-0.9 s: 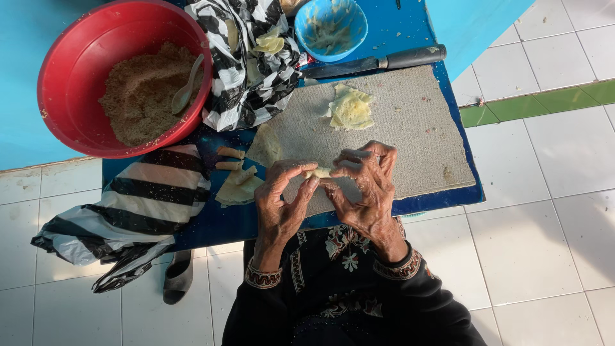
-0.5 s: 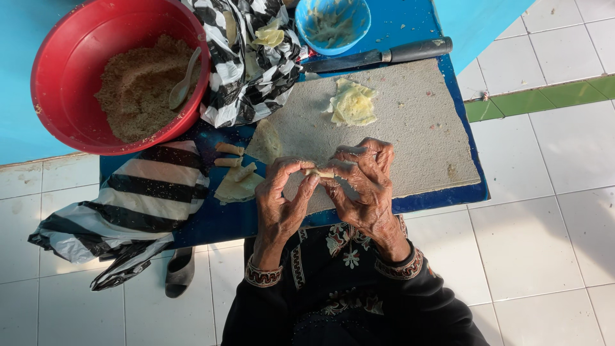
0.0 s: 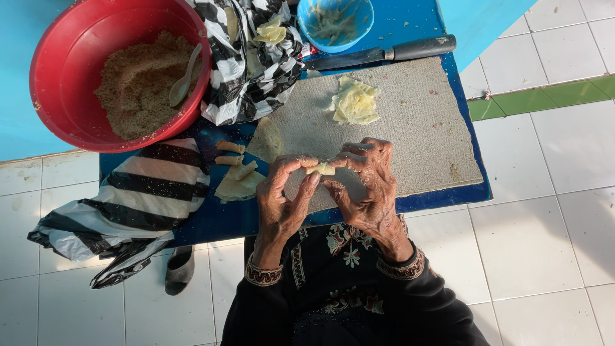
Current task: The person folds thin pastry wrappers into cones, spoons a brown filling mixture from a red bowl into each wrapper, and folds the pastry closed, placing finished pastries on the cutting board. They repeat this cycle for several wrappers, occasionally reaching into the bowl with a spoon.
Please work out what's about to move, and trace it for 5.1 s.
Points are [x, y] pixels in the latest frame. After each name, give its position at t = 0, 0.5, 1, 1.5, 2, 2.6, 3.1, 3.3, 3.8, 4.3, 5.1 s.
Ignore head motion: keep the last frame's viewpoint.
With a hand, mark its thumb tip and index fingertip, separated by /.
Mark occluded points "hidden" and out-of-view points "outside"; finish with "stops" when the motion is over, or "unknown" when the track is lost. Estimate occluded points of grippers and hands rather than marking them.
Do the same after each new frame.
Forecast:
small rolled pastry: [321, 169] [319, 170] [319, 172] [327, 170] [255, 162] [295, 144] [319, 216] [364, 253] hidden hidden hidden
small rolled pastry: [229, 161] [229, 161] [229, 161] [229, 161] [229, 161] [232, 153] [312, 237] hidden hidden hidden hidden
left hand: [316, 175]/[308, 160] [314, 175]/[307, 163] [314, 176]/[308, 164] [321, 171]/[312, 159] [228, 169]/[227, 128] [238, 164]/[236, 137] [296, 252]/[297, 233] [351, 288]/[379, 267] [362, 291]/[366, 283] [311, 269]/[304, 263] [252, 125]/[217, 96]
right hand: [321, 183]/[333, 161] [320, 181]/[329, 166] [320, 184]/[333, 167] [323, 180]/[325, 163] [264, 173]/[251, 154] [299, 157]/[292, 139] [345, 228]/[323, 206] [392, 257]/[368, 247] [473, 184]/[465, 177] [453, 174]/[459, 161] [278, 64]/[265, 47]

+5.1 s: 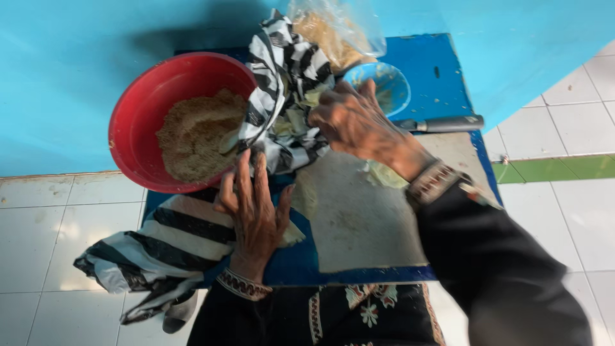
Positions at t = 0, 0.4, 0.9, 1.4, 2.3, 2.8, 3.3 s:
right hand: [319, 135]/[310, 120] [244, 79]/[235, 48] [265, 108]/[255, 63] [248, 103]/[239, 40] [264, 97]/[261, 64] unknown

